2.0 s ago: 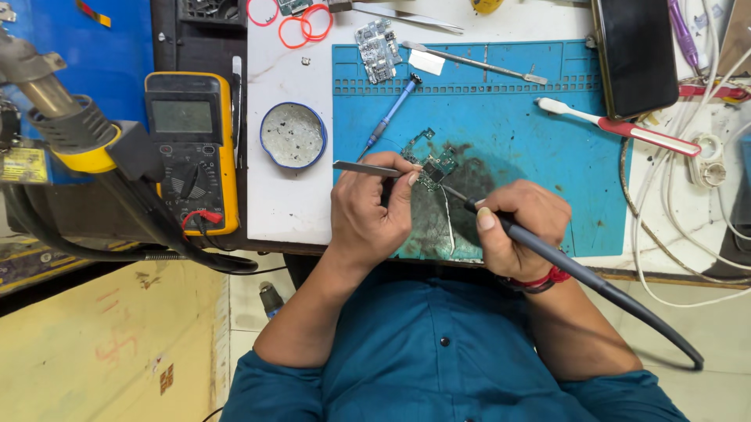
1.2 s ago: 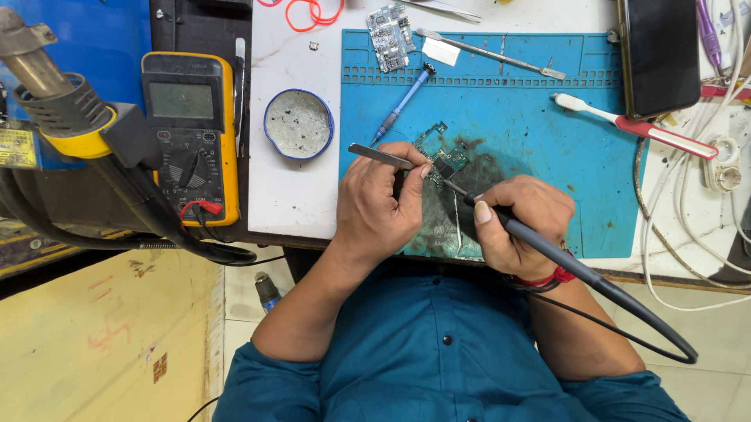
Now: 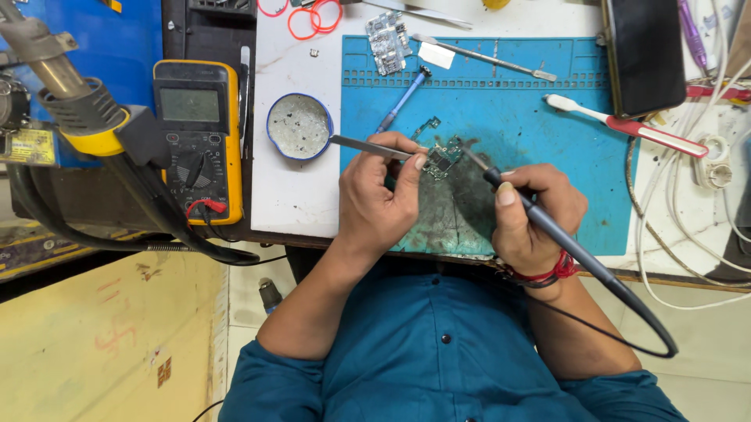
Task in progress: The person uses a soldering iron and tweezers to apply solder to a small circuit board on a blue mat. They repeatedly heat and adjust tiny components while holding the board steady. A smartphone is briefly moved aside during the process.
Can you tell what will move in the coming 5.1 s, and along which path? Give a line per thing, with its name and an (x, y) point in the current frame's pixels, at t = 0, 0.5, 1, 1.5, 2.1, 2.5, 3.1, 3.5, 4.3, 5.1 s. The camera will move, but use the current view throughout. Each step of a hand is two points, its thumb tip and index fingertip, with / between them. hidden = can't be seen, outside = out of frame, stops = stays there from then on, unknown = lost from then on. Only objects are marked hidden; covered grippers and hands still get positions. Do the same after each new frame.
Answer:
gray soldering iron: (542, 220) (525, 222) (522, 223) (531, 225) (522, 224) (521, 224) (518, 222) (517, 223) (515, 223) (513, 213)
metal tweezers: (380, 150) (389, 166) (389, 165) (389, 165) (388, 165) (390, 164) (389, 163) (390, 161) (389, 161) (370, 171)
left hand: (420, 153)/(413, 146) (419, 170)/(414, 163) (419, 166)/(412, 160) (418, 168)/(411, 159) (418, 167)/(411, 158) (419, 164)/(412, 157) (418, 164)/(411, 157) (419, 164)/(412, 155) (419, 162)/(412, 155) (411, 166)/(401, 152)
right hand: (503, 185)/(507, 180) (475, 188)/(481, 194) (470, 185)/(479, 192) (477, 187)/(483, 194) (470, 188)/(477, 193) (471, 186)/(477, 189) (467, 186)/(473, 186) (465, 185)/(471, 187) (466, 185)/(471, 185) (467, 168)/(495, 154)

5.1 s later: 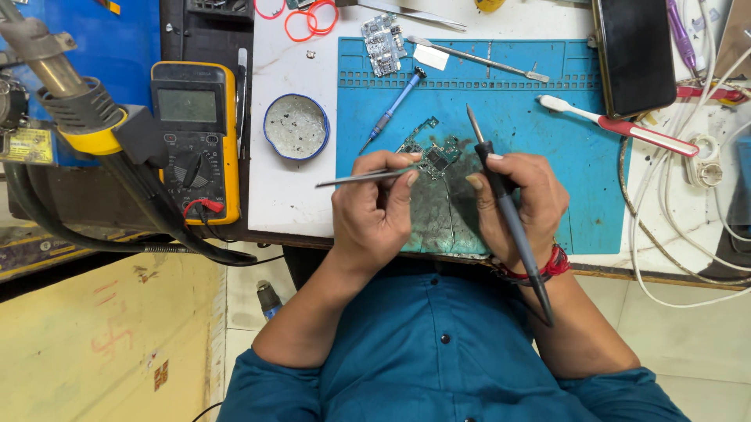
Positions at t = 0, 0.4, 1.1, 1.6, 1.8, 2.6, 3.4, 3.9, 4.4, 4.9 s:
gray soldering iron: (512, 218) (529, 211) (522, 209) (522, 212) (521, 211) (522, 213) (536, 211) (532, 213) (535, 214) (548, 210)
metal tweezers: (373, 176) (382, 149) (384, 147) (384, 147) (384, 147) (385, 147) (256, 157) (265, 153) (247, 167) (394, 152)
left hand: (412, 172)/(403, 158) (415, 155)/(407, 151) (417, 155)/(408, 150) (418, 155)/(409, 150) (417, 155)/(408, 150) (418, 155)/(409, 150) (296, 139)/(286, 131) (303, 136)/(295, 131) (295, 144)/(287, 139) (425, 159)/(425, 151)
right hand: (467, 174)/(494, 161) (468, 187)/(480, 180) (464, 185)/(476, 182) (466, 183)/(478, 184) (467, 184)/(478, 185) (468, 182)/(478, 185) (479, 179)/(487, 172) (474, 181)/(483, 171) (478, 181)/(487, 172) (497, 179)/(497, 183)

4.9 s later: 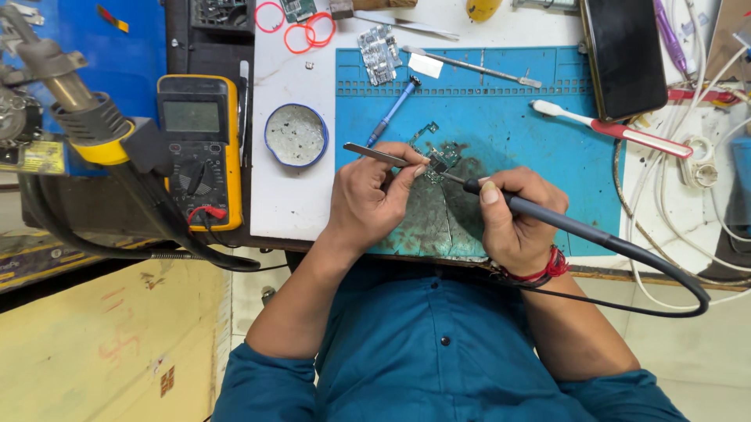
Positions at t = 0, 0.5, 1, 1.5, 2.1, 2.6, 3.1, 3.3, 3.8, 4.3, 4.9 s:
gray soldering iron: (539, 212) (527, 210) (526, 213) (521, 217) (515, 222) (511, 223) (514, 222) (513, 223) (513, 222) (525, 227) (523, 215)
right hand: (489, 183)/(489, 187) (474, 181)/(478, 185) (474, 183)/(478, 187) (470, 185)/(475, 189) (467, 187)/(475, 192) (465, 187)/(473, 192) (466, 186)/(474, 193) (466, 187)/(474, 192) (466, 186)/(475, 193) (478, 188)/(483, 190) (474, 180)/(485, 187)

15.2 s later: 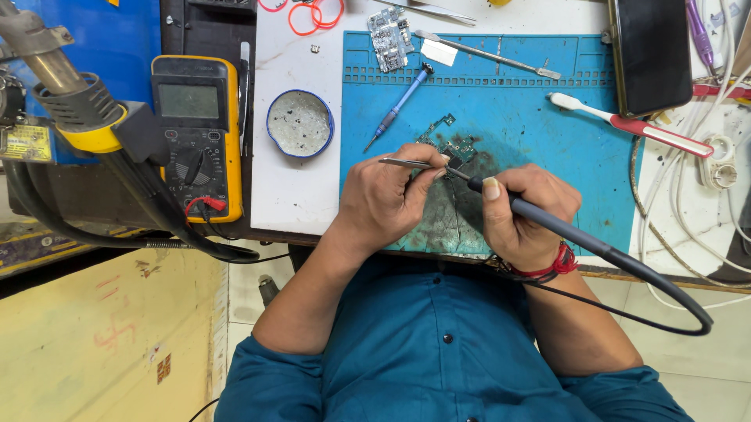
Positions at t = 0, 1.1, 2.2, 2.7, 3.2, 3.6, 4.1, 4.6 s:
gray soldering iron: (541, 217) (548, 207) (543, 211) (537, 218) (534, 219) (476, 178) (468, 181) (472, 189)
metal tweezers: (414, 164) (415, 165) (411, 162) (411, 161) (391, 149) (354, 126) (352, 129) (332, 138)
small green circuit board: (453, 155) (454, 155) (453, 156) (453, 157) (454, 156) (443, 136) (447, 152) (440, 158)
left hand: (440, 169)/(437, 158) (441, 169)/(438, 158) (438, 166)/(434, 157) (437, 167)/(434, 155) (426, 154)/(424, 140) (396, 127)/(387, 113) (388, 131)/(382, 118) (374, 139)/(361, 126)
right hand: (488, 177)/(499, 186) (495, 167)/(501, 182) (491, 173)/(498, 184) (485, 178)/(495, 187) (493, 159)/(503, 148) (465, 161)/(463, 119) (435, 177)/(448, 127) (439, 192)/(450, 135)

